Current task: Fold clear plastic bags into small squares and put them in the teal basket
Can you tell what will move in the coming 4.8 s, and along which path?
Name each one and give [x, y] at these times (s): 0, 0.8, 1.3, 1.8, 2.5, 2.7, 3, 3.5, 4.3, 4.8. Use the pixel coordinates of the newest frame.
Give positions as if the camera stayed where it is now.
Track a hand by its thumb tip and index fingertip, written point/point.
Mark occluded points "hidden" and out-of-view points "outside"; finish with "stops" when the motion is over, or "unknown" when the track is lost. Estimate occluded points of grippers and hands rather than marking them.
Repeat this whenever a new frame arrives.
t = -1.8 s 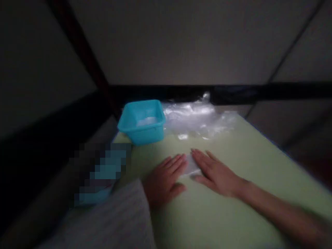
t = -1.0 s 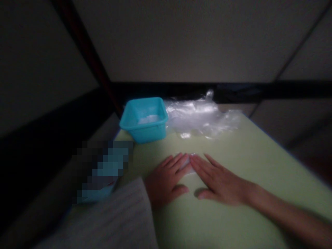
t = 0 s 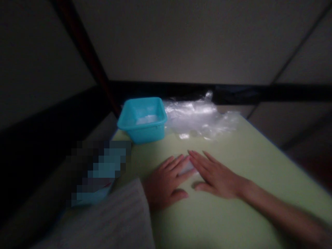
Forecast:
right hand: [196, 191]/[189, 159] [195, 190]/[189, 159] [195, 190]/[188, 160] [197, 188]/[190, 156] [200, 173]/[197, 173] [202, 174]/[198, 176] [202, 168]/[202, 172] [202, 155]/[201, 154] [195, 166]/[192, 158] [195, 165]/[189, 159]

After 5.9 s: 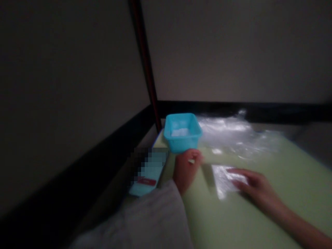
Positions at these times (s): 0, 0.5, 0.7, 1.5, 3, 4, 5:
small folded clear plastic bag: [227, 180] [227, 181] [226, 182] [284, 151] [242, 162] [240, 164] [233, 169]
teal plastic basket: [183, 132] [183, 132] [183, 135] [215, 140] [259, 187] [259, 189] [255, 188]
left hand: [200, 156]/[202, 157] [182, 147]/[186, 137] [181, 146]/[185, 142] [214, 174]/[215, 170] [249, 238]/[251, 229] [251, 237]/[252, 226] [248, 233]/[247, 223]
right hand: [232, 181]/[228, 173] [233, 181]/[227, 175] [231, 182]/[226, 175] [289, 153]/[289, 142] [256, 160]/[247, 144] [254, 149]/[244, 150] [242, 183]/[236, 177]

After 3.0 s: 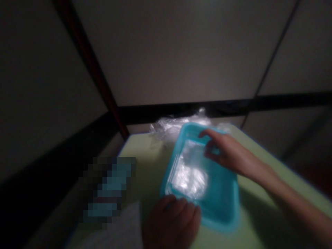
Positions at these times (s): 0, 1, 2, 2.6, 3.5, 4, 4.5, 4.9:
small folded clear plastic bag: [197, 156] [196, 158] [193, 164] [193, 165] stops
right hand: [207, 152]/[199, 140] [205, 143]/[198, 145] [200, 174]/[197, 170] [197, 181]/[187, 164] [206, 177]/[203, 172] [202, 180]/[199, 177] [199, 177]/[196, 175] [201, 178]/[189, 168]

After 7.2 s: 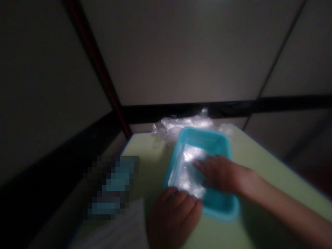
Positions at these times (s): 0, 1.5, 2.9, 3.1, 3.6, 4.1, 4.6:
small folded clear plastic bag: [191, 166] [148, 140] stops
teal plastic basket: [201, 173] [155, 138] [150, 140] stops
loose clear plastic bag: hidden hidden hidden hidden [197, 139] [183, 153] [193, 162]
left hand: [197, 210]/[201, 205] [159, 153]/[160, 151] [154, 150]/[157, 139] [161, 155]/[163, 146] [186, 181]/[186, 162] [176, 158]/[179, 149] [187, 176]/[188, 175]
right hand: [207, 179]/[195, 166] [216, 152]/[211, 150] [203, 140]/[203, 134] [203, 138]/[203, 134] [198, 144]/[196, 137] [188, 188]/[176, 182] [212, 153]/[198, 151]

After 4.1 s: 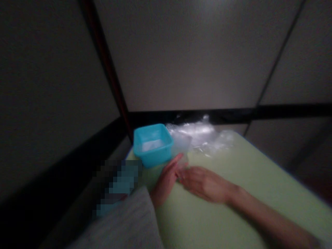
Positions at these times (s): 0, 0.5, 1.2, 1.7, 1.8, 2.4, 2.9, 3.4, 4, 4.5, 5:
loose clear plastic bag: [185, 158] [195, 166] [196, 161] [197, 169] [196, 176] [193, 180] [193, 179] [198, 203] [200, 214] stops
left hand: [179, 162]/[182, 154] [189, 180]/[190, 179] [182, 175]/[178, 157] [179, 177]/[176, 160] [176, 181]/[178, 164] [203, 218]/[212, 202] [208, 238]/[215, 208] [213, 225]/[218, 219] [184, 185]/[186, 183] [189, 183]/[187, 180] [181, 189]/[188, 174]
right hand: [190, 192]/[178, 186] [213, 157]/[200, 155] [216, 158]/[225, 161] [213, 157]/[211, 151] [213, 157]/[211, 150] [215, 167]/[210, 152] [221, 158]/[216, 150] [198, 199]/[188, 178] [200, 217]/[190, 205] [200, 217]/[190, 209] [200, 216]/[190, 209]

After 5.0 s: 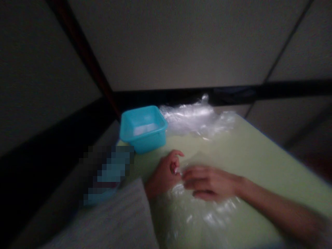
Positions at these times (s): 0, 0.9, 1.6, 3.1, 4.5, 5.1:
loose clear plastic bag: [196, 196] [197, 193] [197, 192] [197, 185] [196, 184] [195, 188]
left hand: [177, 175]/[184, 159] [177, 164]/[183, 155] [182, 171]/[180, 154] [189, 189]/[190, 163] outside/[228, 237] [188, 168]/[192, 173]
right hand: [197, 201]/[186, 194] [196, 170]/[187, 158] [201, 172]/[196, 149] [220, 199]/[199, 158] [247, 198]/[217, 154] [236, 227]/[227, 217]

